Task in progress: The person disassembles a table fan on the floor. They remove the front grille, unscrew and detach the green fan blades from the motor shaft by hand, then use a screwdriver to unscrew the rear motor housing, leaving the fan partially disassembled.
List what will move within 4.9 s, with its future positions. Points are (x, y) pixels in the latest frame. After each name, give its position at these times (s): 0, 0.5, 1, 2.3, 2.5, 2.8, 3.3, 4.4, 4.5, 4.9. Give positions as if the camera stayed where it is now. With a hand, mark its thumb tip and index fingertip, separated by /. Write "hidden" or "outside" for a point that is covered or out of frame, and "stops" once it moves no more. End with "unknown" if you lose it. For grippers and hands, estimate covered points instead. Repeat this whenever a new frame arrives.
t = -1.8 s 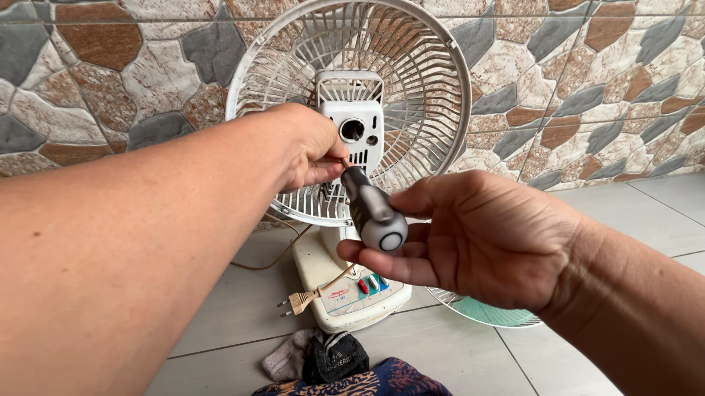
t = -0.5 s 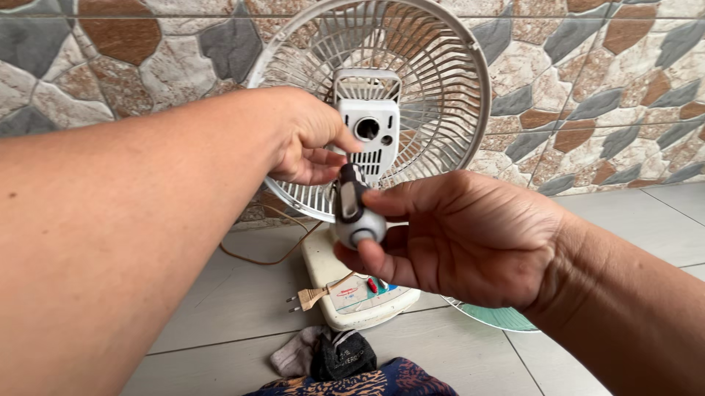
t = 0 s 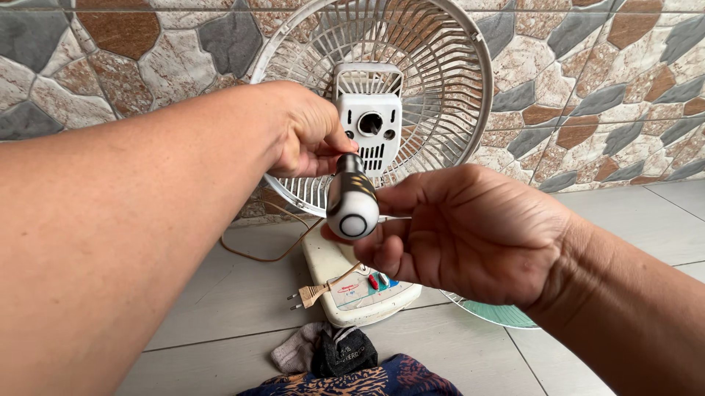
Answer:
black and white screwdriver with yellow stars: (351, 192) (374, 193) (368, 188) (372, 209) (370, 208) (371, 186) (322, 204) (356, 192) (356, 190) (354, 204)
left hand: (355, 142)/(354, 140) (363, 148)/(356, 141) (369, 148)/(360, 142) (372, 157)/(365, 155) (362, 156)/(359, 155) (369, 149)/(368, 147) (335, 154)/(345, 157) (367, 148)/(358, 153) (360, 148)/(352, 157) (367, 160)/(359, 159)
right hand: (374, 186)/(343, 205) (383, 144)/(357, 178) (378, 150)/(348, 178) (390, 184)/(363, 212) (400, 206)/(366, 223) (373, 191)/(359, 208) (374, 218)/(347, 236) (356, 156)/(329, 185) (384, 172)/(353, 197) (351, 170)/(334, 192)

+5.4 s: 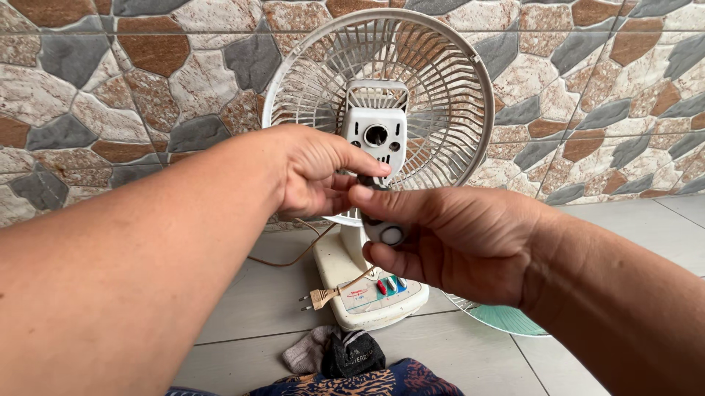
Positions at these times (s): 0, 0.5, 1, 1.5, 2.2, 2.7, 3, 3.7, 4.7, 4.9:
black and white screwdriver with yellow stars: (378, 220) (379, 219) (383, 221) (388, 214) (374, 201) (383, 221) (382, 228) stops
left hand: (385, 167)/(377, 166) (381, 165)/(379, 164) (384, 167)/(381, 168) (390, 178)/(385, 174) (370, 169)/(369, 169) (356, 144)/(350, 153) (347, 137)/(341, 149) (330, 142)/(349, 146) (345, 142)/(358, 148) (334, 143)/(355, 153)
right hand: (355, 181)/(341, 199) (359, 192)/(346, 212) (367, 178)/(345, 199) (383, 167)/(355, 202) (391, 192)/(358, 210) (391, 225)/(376, 237) (391, 238)/(380, 254) (388, 233)/(382, 257) (388, 234)/(383, 259) (394, 238)/(385, 258)

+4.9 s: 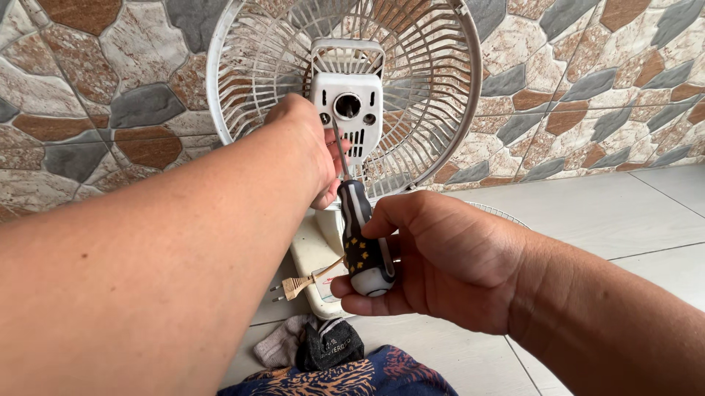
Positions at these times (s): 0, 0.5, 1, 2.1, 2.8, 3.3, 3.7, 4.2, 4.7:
black and white screwdriver with yellow stars: (357, 213) (355, 210) (357, 201) (358, 199) (359, 202) (439, 196) (673, 243) (698, 326) (652, 341)
small dark screw: (324, 118) hidden hidden hidden (324, 117) (472, 167) (624, 218) hidden hidden
left hand: (304, 116)/(328, 128) (321, 115)/(330, 123) (327, 115)/(331, 122) (321, 115)/(336, 123) (327, 125)/(333, 132) (403, 173)/(403, 184) (587, 232)/(572, 230) (630, 321)/(629, 314) (590, 336)/(596, 339)
right hand: (370, 224)/(360, 247) (368, 216)/(359, 242) (369, 216)/(354, 234) (377, 210)/(361, 231) (383, 218)/(361, 235) (419, 216)/(408, 224) (593, 241)/(597, 254) (637, 314)/(629, 318) (606, 333)/(597, 338)

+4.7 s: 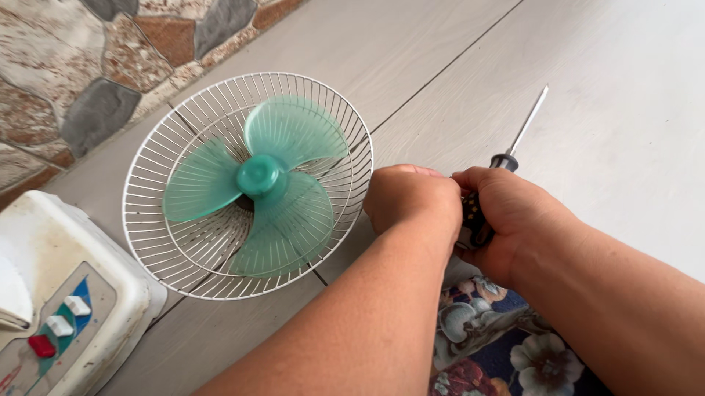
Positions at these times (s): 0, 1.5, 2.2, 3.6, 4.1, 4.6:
black and white screwdriver with yellow stars: (502, 167) (476, 149) (116, 261) outside stops
left hand: (440, 192)/(447, 190) (426, 180)/(420, 173) (165, 246)/(170, 234) unknown
right hand: (458, 174)/(451, 182) (438, 168)/(438, 174) (192, 222)/(221, 235) outside outside outside

